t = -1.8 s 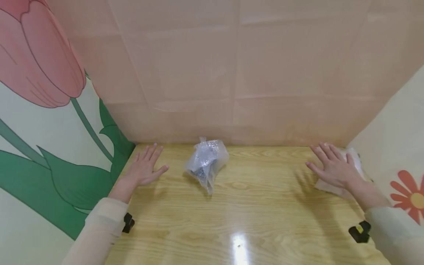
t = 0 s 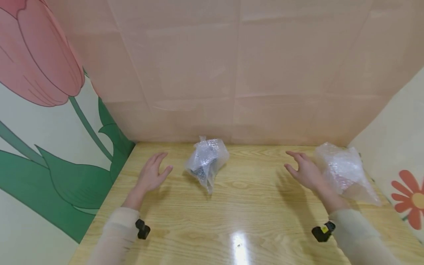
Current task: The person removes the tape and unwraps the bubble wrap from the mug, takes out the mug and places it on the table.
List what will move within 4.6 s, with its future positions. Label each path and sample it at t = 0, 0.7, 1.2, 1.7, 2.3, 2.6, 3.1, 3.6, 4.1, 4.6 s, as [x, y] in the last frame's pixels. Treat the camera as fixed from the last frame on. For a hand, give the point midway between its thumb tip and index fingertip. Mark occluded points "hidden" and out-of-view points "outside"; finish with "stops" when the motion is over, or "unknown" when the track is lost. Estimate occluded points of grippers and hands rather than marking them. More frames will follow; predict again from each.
left hand: [177, 160] [180, 160] [182, 160] [185, 158] [191, 156] [193, 156] [196, 154] [199, 154] [203, 156] [204, 158]
right hand: [294, 158] [280, 157] [268, 155] [257, 154] [240, 155] [235, 155] [230, 154] [227, 154] stops

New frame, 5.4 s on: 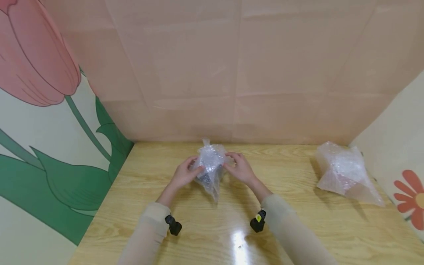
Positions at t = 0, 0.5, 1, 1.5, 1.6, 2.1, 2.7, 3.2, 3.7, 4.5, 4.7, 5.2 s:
clear bubble wrap sheet: [211, 166] [215, 169] [221, 171] [226, 173] [226, 173] [231, 175] [236, 176] stops
dark mug: [209, 167] [214, 169] [219, 172] [224, 173] [225, 174] [230, 175] [235, 177] stops
left hand: [209, 162] [211, 165] [217, 168] [223, 171] [224, 171] [229, 172] [233, 175] [234, 175] [234, 175] [232, 179] [231, 177] [227, 167]
right hand: [232, 160] [237, 161] [243, 164] [248, 166] [249, 166] [254, 167] [258, 167] [258, 167] [259, 167] [259, 168] [259, 169] [256, 167]

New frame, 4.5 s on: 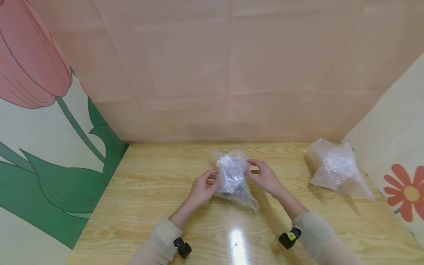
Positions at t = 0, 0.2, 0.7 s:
left hand: [228, 177] [227, 176] [222, 165]

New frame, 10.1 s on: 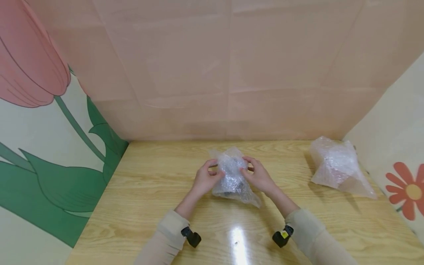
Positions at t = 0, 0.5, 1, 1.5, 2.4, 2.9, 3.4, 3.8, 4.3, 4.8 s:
clear bubble wrap sheet: [232, 176] [232, 175] [232, 176] [232, 176] [232, 176] [233, 177] [235, 176] [237, 176] [243, 176] [248, 176]
right hand: [250, 164] [251, 164] [251, 165] [247, 168] [250, 170] [254, 168] [259, 166] [265, 166] [275, 167] [285, 170]

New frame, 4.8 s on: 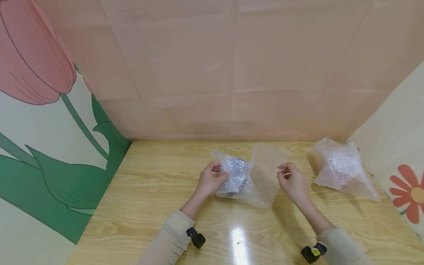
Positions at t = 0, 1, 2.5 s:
right hand: [288, 171] [297, 178] [299, 183]

